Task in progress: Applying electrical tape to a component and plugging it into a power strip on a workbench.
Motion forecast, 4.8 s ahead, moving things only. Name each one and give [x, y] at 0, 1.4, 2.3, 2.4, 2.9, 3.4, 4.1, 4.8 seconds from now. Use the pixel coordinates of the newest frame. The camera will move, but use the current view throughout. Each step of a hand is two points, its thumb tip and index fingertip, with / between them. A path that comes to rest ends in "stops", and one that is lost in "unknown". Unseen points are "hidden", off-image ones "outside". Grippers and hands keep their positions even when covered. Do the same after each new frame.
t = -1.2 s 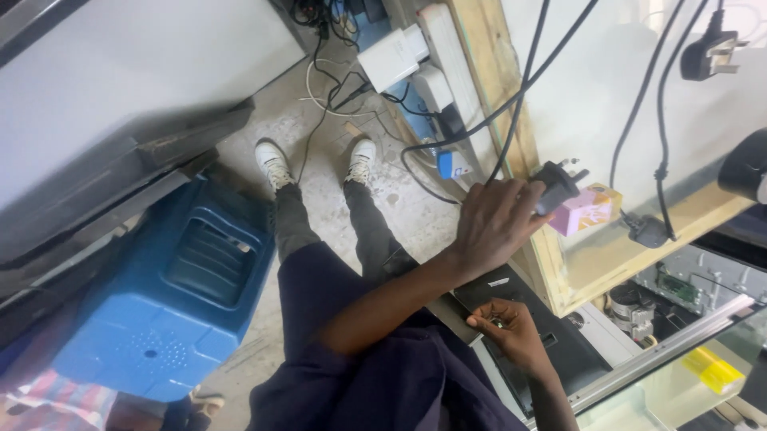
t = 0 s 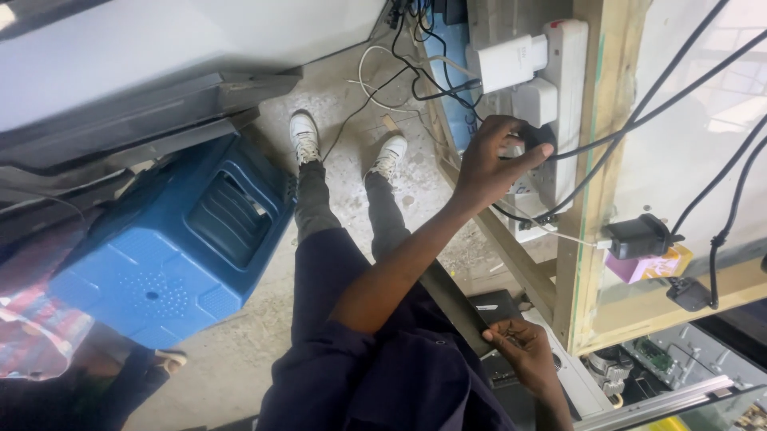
strip of black tape: [455, 304] [448, 294] [456, 281] [455, 281] [468, 277] [501, 265] [510, 257] [516, 253]
black plug with thin cord: [537, 138] [393, 166] [389, 68] stops
left hand: [548, 148]/[539, 143] [399, 172]/[396, 146] [441, 143]/[451, 132] [459, 140]/[469, 133] [521, 128]/[517, 96] [496, 129]/[518, 96] [490, 136]/[517, 105] [494, 140]/[521, 107]
right hand: [484, 333]/[488, 337] [482, 321]/[488, 330] [487, 312]/[492, 319] [485, 313]/[490, 320] [497, 313]/[500, 319] [524, 308]/[526, 309] [520, 304]/[518, 306] [523, 297]/[523, 298]

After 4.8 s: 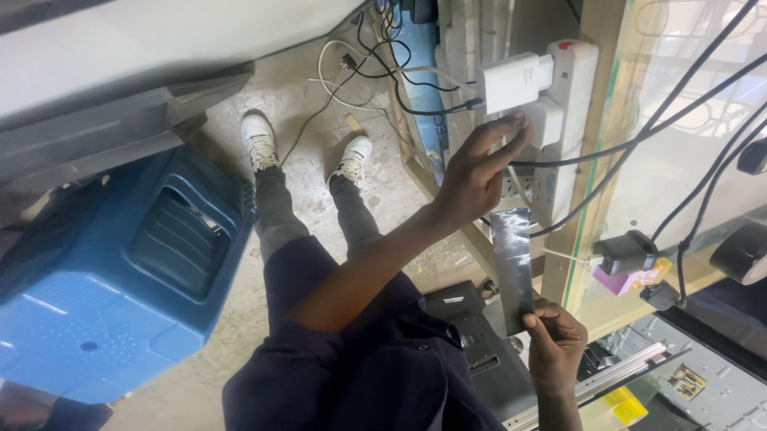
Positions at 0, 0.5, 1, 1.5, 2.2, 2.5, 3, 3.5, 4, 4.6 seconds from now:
strip of black tape: [514, 271] [530, 272] [515, 281] [488, 289] [492, 304] [527, 358] [576, 385] [582, 355] [543, 285] [583, 237]
thick black looped power cable: [551, 164] [551, 164] [559, 212] [528, 203] [502, 182] [700, 253] [756, 204] [639, 217] stops
left hand: [489, 155]/[527, 126] [489, 151]/[517, 129] [508, 240]/[523, 216] [492, 224]/[488, 177] [457, 216]/[455, 198] [758, 302]/[746, 276] outside [692, 297]/[653, 293] [493, 150]/[523, 121] [520, 151]/[522, 121]
right hand: [525, 316]/[524, 317] [538, 323]/[536, 323] [528, 330]/[527, 332] [509, 335]/[512, 342] [517, 351]/[521, 354] [555, 396]/[554, 393] [598, 427]/[589, 430] [603, 397]/[608, 400] [578, 345]/[586, 349] [618, 296]/[632, 286]

